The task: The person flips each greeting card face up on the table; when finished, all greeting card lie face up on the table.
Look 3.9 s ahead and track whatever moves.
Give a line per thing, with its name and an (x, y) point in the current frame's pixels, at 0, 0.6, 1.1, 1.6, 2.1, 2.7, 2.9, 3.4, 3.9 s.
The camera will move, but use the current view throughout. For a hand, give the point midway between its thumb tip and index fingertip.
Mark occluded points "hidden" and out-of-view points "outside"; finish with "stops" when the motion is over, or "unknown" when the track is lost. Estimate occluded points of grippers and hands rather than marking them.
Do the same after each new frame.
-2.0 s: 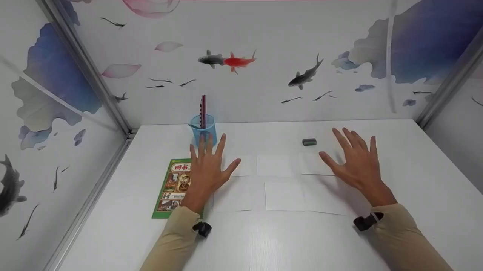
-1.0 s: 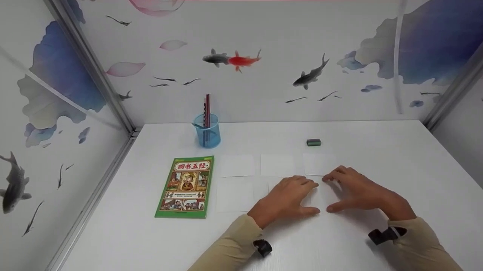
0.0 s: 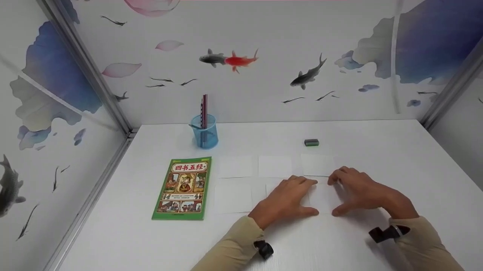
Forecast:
greeting card with pink carnations: (325, 196) (326, 197) (332, 189) (317, 184) (319, 176) (327, 192) stops
left hand: (319, 196) (321, 198) (328, 194) (324, 189) (308, 173) (320, 193) (321, 203) (313, 195) (284, 199)
right hand: (331, 199) (331, 198) (331, 165) (320, 169) (325, 169) (328, 184) (330, 188) (328, 188) (311, 188)

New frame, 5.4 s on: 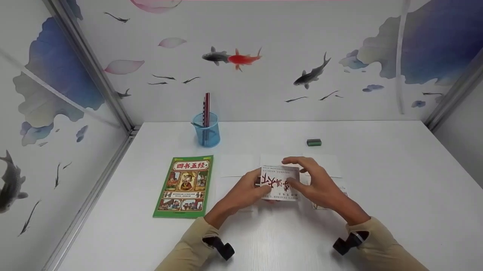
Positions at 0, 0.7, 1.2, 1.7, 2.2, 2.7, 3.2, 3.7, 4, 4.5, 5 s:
greeting card with red calligraphy 桃李满天下: (279, 184) (282, 171) (278, 190) (282, 195) (284, 194) stops
greeting card with a plum blossom branch: (232, 193) (232, 193) (232, 193) (232, 193) (232, 193) (232, 193) (232, 193) (235, 194) (235, 194) (236, 193) (242, 179)
left hand: (278, 179) (272, 169) (277, 175) (280, 195) (279, 194) (271, 190) (244, 195) (240, 198) (241, 197) (241, 186) (245, 169)
right hand: (288, 172) (290, 168) (287, 179) (293, 188) (294, 187) (289, 185) (257, 193) (249, 196) (249, 199) (248, 182) (245, 169)

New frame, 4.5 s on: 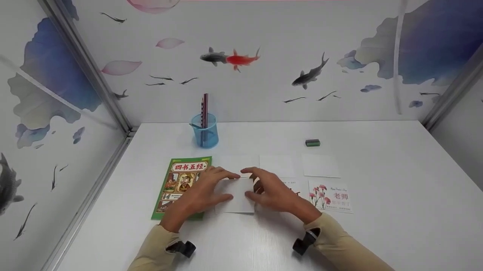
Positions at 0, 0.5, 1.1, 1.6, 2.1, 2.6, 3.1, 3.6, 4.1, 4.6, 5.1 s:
greeting card with a plum blossom branch: (235, 194) (241, 180) (241, 187) (237, 175) (233, 195) (237, 194) stops
left hand: (240, 188) (244, 170) (235, 170) (231, 165) (242, 175) (235, 191) (233, 191) (233, 192) (259, 183) (301, 174) (313, 168)
right hand: (247, 183) (244, 170) (247, 171) (251, 173) (243, 177) (249, 192) (248, 196) (248, 193) (273, 175) (325, 167) (328, 168)

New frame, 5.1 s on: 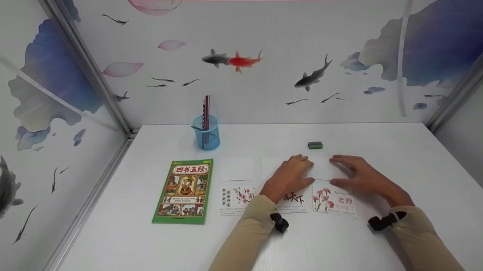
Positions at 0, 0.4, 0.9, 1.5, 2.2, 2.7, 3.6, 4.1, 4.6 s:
left hand: (316, 171) (316, 172) (312, 163) (316, 161) (314, 174) (276, 167) (272, 167) (273, 151) (271, 157)
right hand: (331, 171) (332, 172) (339, 158) (340, 155) (333, 168) (310, 167) (294, 160) (282, 157) (292, 154)

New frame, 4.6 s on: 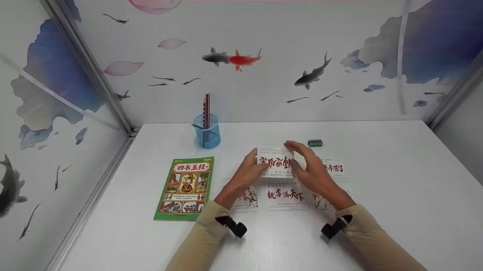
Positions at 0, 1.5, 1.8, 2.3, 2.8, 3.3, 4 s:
left hand: (271, 155) (267, 155) (271, 163) (278, 177) (277, 176) (237, 170) (230, 170)
right hand: (292, 152) (294, 164) (295, 169) (295, 172) (295, 171) (266, 171) (248, 169)

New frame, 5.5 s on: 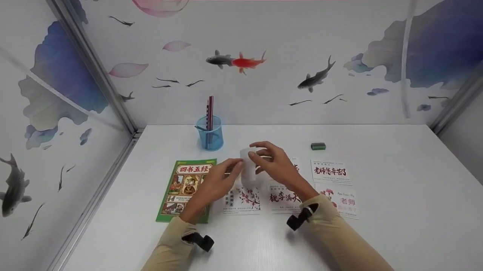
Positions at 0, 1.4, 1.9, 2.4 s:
greeting card with sunflowers: (248, 166) (247, 148) (243, 155) (242, 161)
left hand: (247, 164) (239, 156) (229, 150) (237, 168)
right hand: (253, 151) (252, 159) (256, 151) (253, 166)

